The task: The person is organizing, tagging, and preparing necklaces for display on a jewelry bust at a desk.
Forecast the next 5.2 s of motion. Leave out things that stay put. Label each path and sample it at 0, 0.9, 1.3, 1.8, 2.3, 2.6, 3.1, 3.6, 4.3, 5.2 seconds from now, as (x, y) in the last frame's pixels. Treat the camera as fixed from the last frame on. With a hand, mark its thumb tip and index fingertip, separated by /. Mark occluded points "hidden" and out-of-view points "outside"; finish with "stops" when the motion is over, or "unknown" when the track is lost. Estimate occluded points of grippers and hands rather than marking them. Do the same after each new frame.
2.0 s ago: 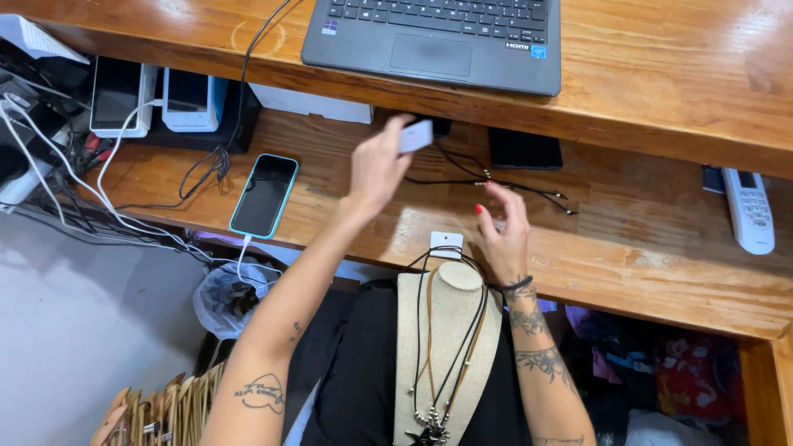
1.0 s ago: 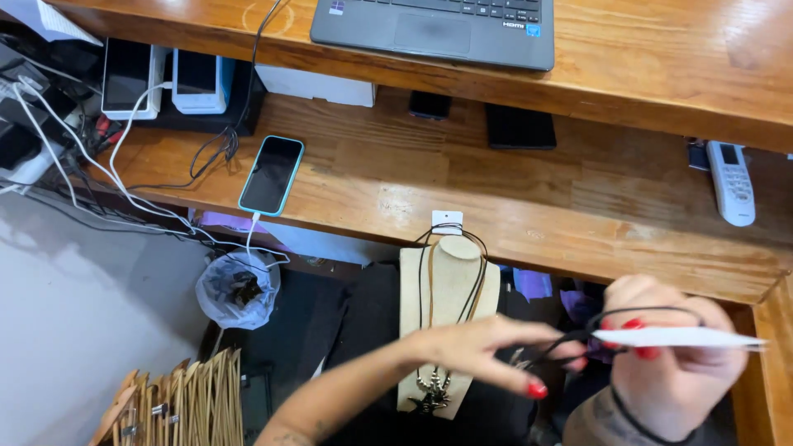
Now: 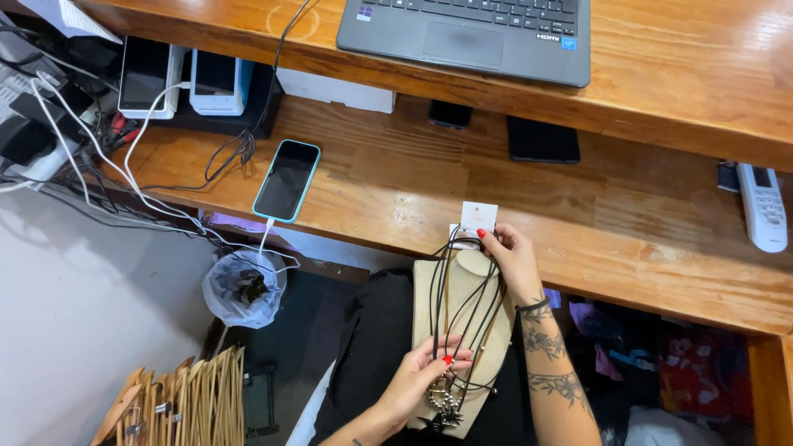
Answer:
black cord necklace with heart pendant and white tag: (465, 318) (468, 320) (466, 318) (465, 312) (465, 312) (465, 312) (465, 312) (465, 312) (465, 312) (480, 326)
left hand: (449, 354)/(460, 338) (443, 361)/(450, 335) (430, 368)/(441, 344) (421, 311)/(420, 282) (442, 326)/(448, 298) (442, 325)/(448, 297) (443, 325)/(449, 298) (442, 326)/(448, 298) (456, 246)/(461, 231) (503, 246)/(501, 236)
right hand: (481, 233)/(480, 235) (482, 239)/(496, 214) (492, 240)/(503, 220) (542, 322)/(520, 323) (534, 324)/(501, 339) (533, 325)/(501, 340) (531, 325)/(500, 341) (529, 324)/(498, 341) (528, 324)/(496, 340) (544, 317)/(533, 306)

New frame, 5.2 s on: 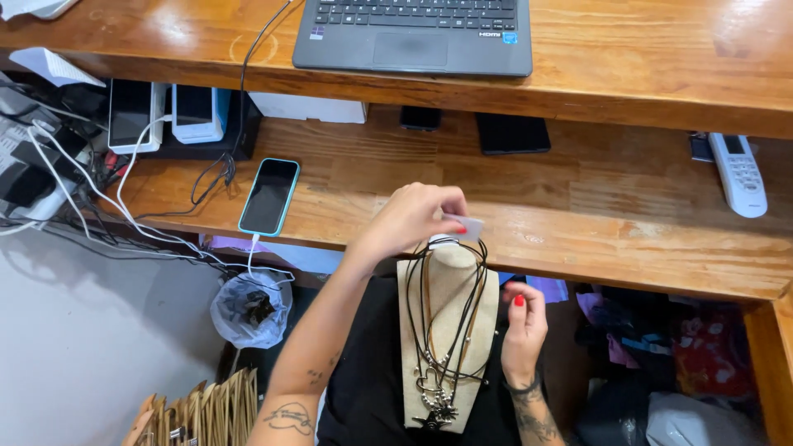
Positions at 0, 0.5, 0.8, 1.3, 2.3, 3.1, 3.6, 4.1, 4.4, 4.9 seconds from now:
black cord necklace with heart pendant and white tag: (451, 312) (459, 382) (472, 310) (452, 176) stops
black cord necklace with starfish pendant and white tag: (446, 334) (446, 334) (446, 334) (446, 334) (446, 334) (442, 322) (453, 336) (487, 347) (522, 300) (481, 213)
left hand: (464, 232)/(461, 224) (496, 336)/(490, 323) (436, 227)/(440, 214) (385, 152)/(382, 146) (438, 228)/(435, 217) (442, 225)/(441, 216) (451, 341)/(466, 279) (445, 384)/(464, 396) (426, 338)/(432, 360) (406, 211)/(395, 224)
right hand: (517, 300)/(508, 290) (461, 439)/(438, 436) (517, 389)/(502, 398) (507, 188)/(516, 208) (499, 204)/(487, 197) (518, 254)/(516, 243) (452, 329)/(454, 317) (540, 304)/(557, 315) (658, 238)/(673, 250) (591, 197)/(596, 208)

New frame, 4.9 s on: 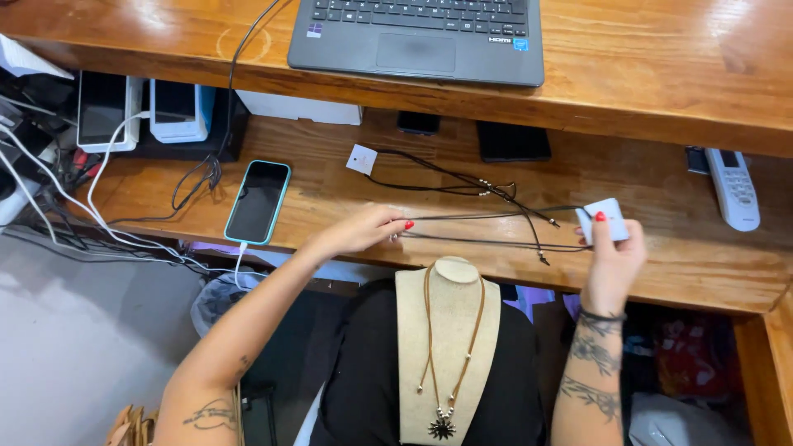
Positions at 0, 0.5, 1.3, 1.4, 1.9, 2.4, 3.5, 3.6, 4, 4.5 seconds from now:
black cord necklace with starfish pendant and white tag: (489, 229) (483, 219) (466, 215) stops
brown cord necklace with sun pendant: (450, 349) (450, 349) (450, 349) (448, 348) (454, 357) (447, 363) (433, 247) (432, 244) (424, 239) (419, 236)
left hand: (410, 224)/(397, 237) (414, 214)/(404, 210) (450, 255)/(439, 266) (453, 257)/(442, 264) (476, 277)/(472, 276) (466, 315)/(465, 322) (373, 208)/(371, 217) (364, 209)/(361, 217) (350, 204)/(343, 213) (340, 198)/(336, 200)
right hand: (602, 215)/(606, 226) (567, 209)/(575, 221) (584, 210)/(594, 206) (586, 210)/(592, 206) (573, 238)/(549, 216) (480, 427)/(468, 445) (501, 258)/(499, 255) (501, 255)/(501, 251) (520, 244)/(525, 237) (619, 224)/(590, 251)

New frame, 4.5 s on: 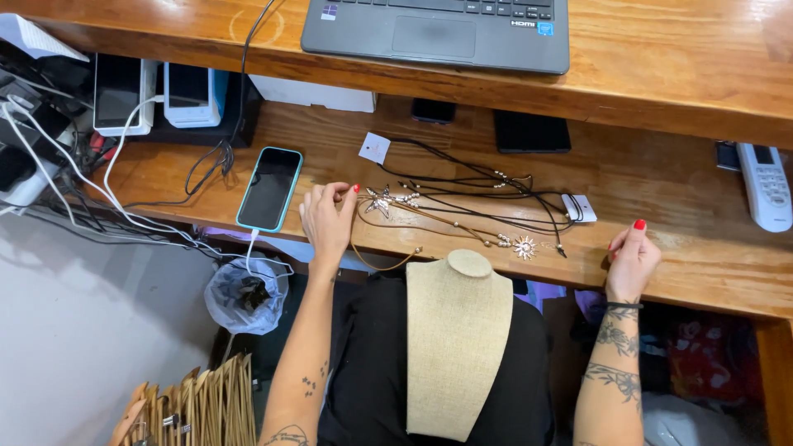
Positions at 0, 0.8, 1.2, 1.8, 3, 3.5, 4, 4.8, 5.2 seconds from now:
black cord necklace with starfish pendant and white tag: (475, 204) (475, 204) (475, 204) (475, 204) (475, 204) (477, 210) (472, 210) outside outside
brown cord necklace with sun pendant: (434, 229) (465, 237) (636, 347) outside (464, 360) (452, 387) stops
left hand: (354, 189)/(349, 191) (420, 199)/(414, 191) (547, 250)/(553, 229) outside (446, 256)/(441, 257) (365, 209)/(372, 227) (370, 209)/(377, 217) outside outside/(529, 443)
right hand: (644, 221)/(612, 249) (599, 222)/(579, 223) (564, 234)/(564, 223) outside (490, 262)/(492, 260) (578, 208)/(607, 212) (546, 186)/(553, 180) outside (555, 401)/(546, 396)

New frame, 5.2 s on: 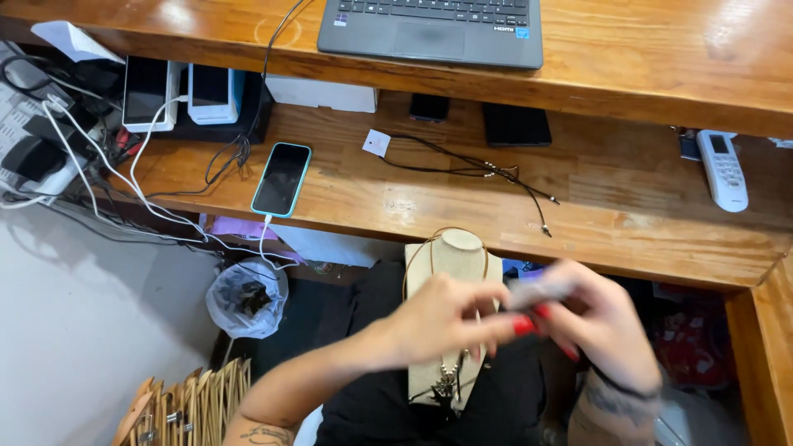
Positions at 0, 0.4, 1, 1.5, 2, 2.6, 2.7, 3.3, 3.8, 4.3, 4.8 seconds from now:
black cord necklace with heart pendant and white tag: (458, 160) (458, 160) (458, 160) (458, 160) (510, 165) (650, 281) (687, 365) (464, 316) (459, 303) stops
black cord necklace with starfish pendant and white tag: (477, 347) (457, 310) stops
left hand: (518, 325)/(517, 327) (461, 217)/(457, 224) (449, 215)/(434, 204) (385, 148)/(361, 141) (514, 132)/(509, 129) (682, 284)/(703, 262) (665, 367)/(694, 339) (468, 269)/(470, 261) (455, 217)/(450, 212) (443, 192)/(443, 196) (436, 190)/(441, 192)
right hand: (538, 305)/(530, 300) (468, 217)/(466, 206) (481, 219)/(482, 208) (519, 209)/(502, 215) (524, 150)/(563, 104) (713, 269)/(727, 270) (711, 357)/(697, 357) (488, 266)/(487, 266) (460, 217)/(467, 215) (492, 202)/(492, 201) (514, 193)/(498, 207)

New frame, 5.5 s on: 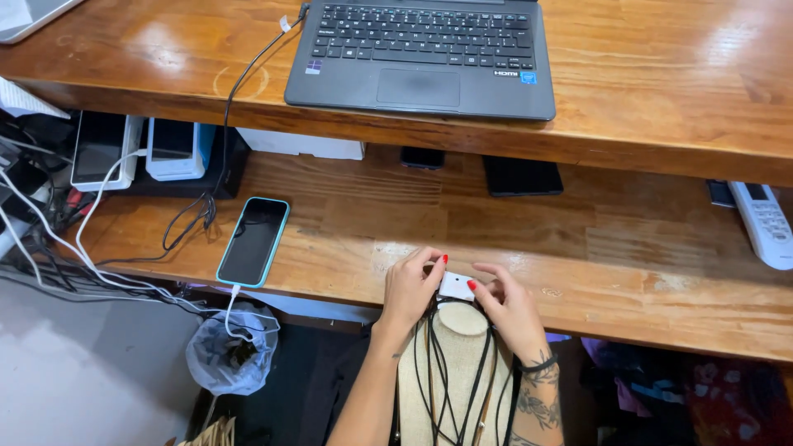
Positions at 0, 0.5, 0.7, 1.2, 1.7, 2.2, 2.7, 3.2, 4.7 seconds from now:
black cord necklace with heart pendant and white tag: (456, 378) (455, 382) (457, 383) (455, 391) outside (482, 422) (435, 255) (446, 241) (428, 312)
black cord necklace with starfish pendant and white tag: (454, 396) (454, 396) (454, 396) (454, 396) (454, 396) (454, 396) (454, 396) (454, 396) outside
left hand: (444, 261)/(445, 259) (457, 278)/(457, 268) (459, 283)/(458, 256) (457, 274)/(446, 240) outside outside (386, 241)/(379, 256) (405, 222)/(379, 215) outside
right hand: (470, 284)/(472, 267) (464, 289)/(464, 270) (471, 280)/(475, 266) (461, 280)/(471, 272) (484, 382)/(504, 372) (588, 323)/(617, 332) (533, 251)/(548, 241) (527, 241)/(542, 246) outside/(464, 399)

